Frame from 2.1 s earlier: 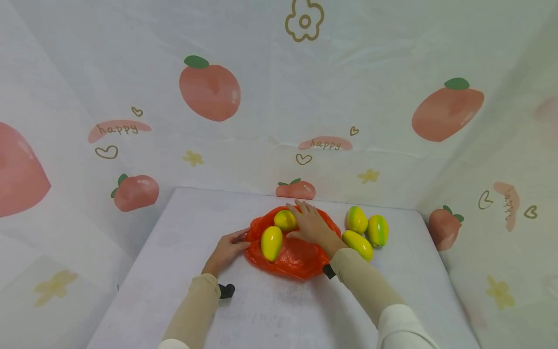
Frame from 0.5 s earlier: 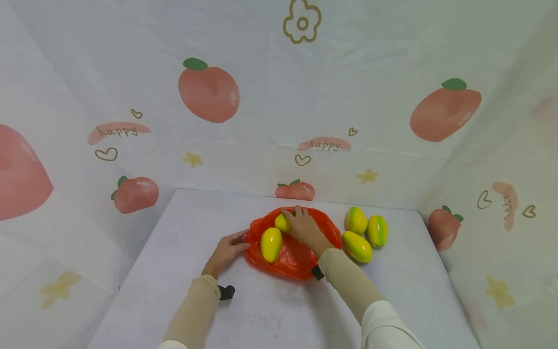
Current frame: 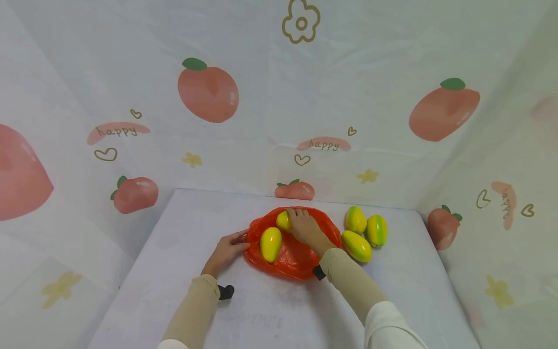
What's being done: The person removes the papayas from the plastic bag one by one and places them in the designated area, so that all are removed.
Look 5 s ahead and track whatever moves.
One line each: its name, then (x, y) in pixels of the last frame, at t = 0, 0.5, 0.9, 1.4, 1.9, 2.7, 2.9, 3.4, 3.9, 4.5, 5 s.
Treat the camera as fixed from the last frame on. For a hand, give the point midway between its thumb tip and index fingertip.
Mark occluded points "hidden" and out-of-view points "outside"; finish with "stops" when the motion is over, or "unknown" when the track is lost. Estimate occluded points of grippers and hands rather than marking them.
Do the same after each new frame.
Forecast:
yellow-green papaya: (285, 221) (283, 217) (284, 216) (291, 212) (302, 210) (326, 216) (333, 220) (351, 224) (369, 229) (381, 236) (383, 247)
right hand: (284, 222) (281, 218) (284, 217) (290, 212) (301, 210) (324, 216) (332, 221) (353, 224) (370, 228) (384, 240) (386, 249)

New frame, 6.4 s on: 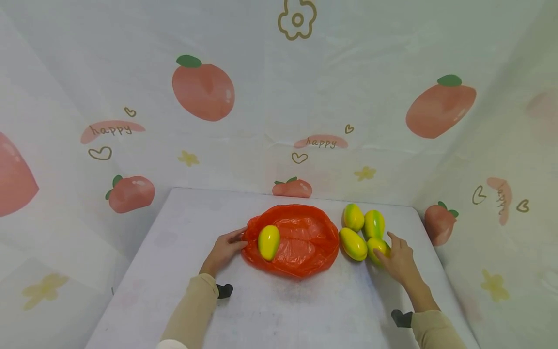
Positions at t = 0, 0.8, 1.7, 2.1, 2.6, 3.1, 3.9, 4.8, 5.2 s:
right hand: (382, 245) (366, 228) (333, 227) (314, 230) (297, 234) (284, 234) (266, 238) (260, 244) (261, 245)

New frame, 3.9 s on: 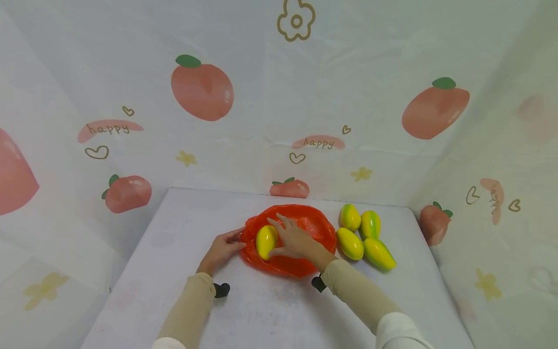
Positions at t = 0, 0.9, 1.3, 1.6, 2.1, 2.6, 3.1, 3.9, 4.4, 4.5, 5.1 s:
yellow-green papaya: (267, 242) (265, 241) (265, 242) (266, 242) (272, 236) (280, 230) (294, 223) (321, 219) (342, 218) (346, 219) (368, 222)
right hand: (264, 238) (258, 243) (259, 244) (260, 246) (266, 239) (274, 232) (288, 225) (316, 218) (340, 217) (344, 217) (368, 220)

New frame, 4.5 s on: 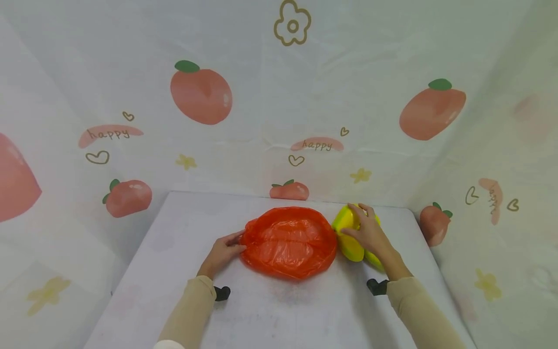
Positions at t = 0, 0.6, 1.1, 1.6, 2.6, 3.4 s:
yellow-green papaya: (345, 220) (368, 223) (384, 226) (394, 231) (395, 239) (394, 245)
right hand: (343, 219) (368, 221) (386, 224) (398, 230) (401, 237) (404, 237)

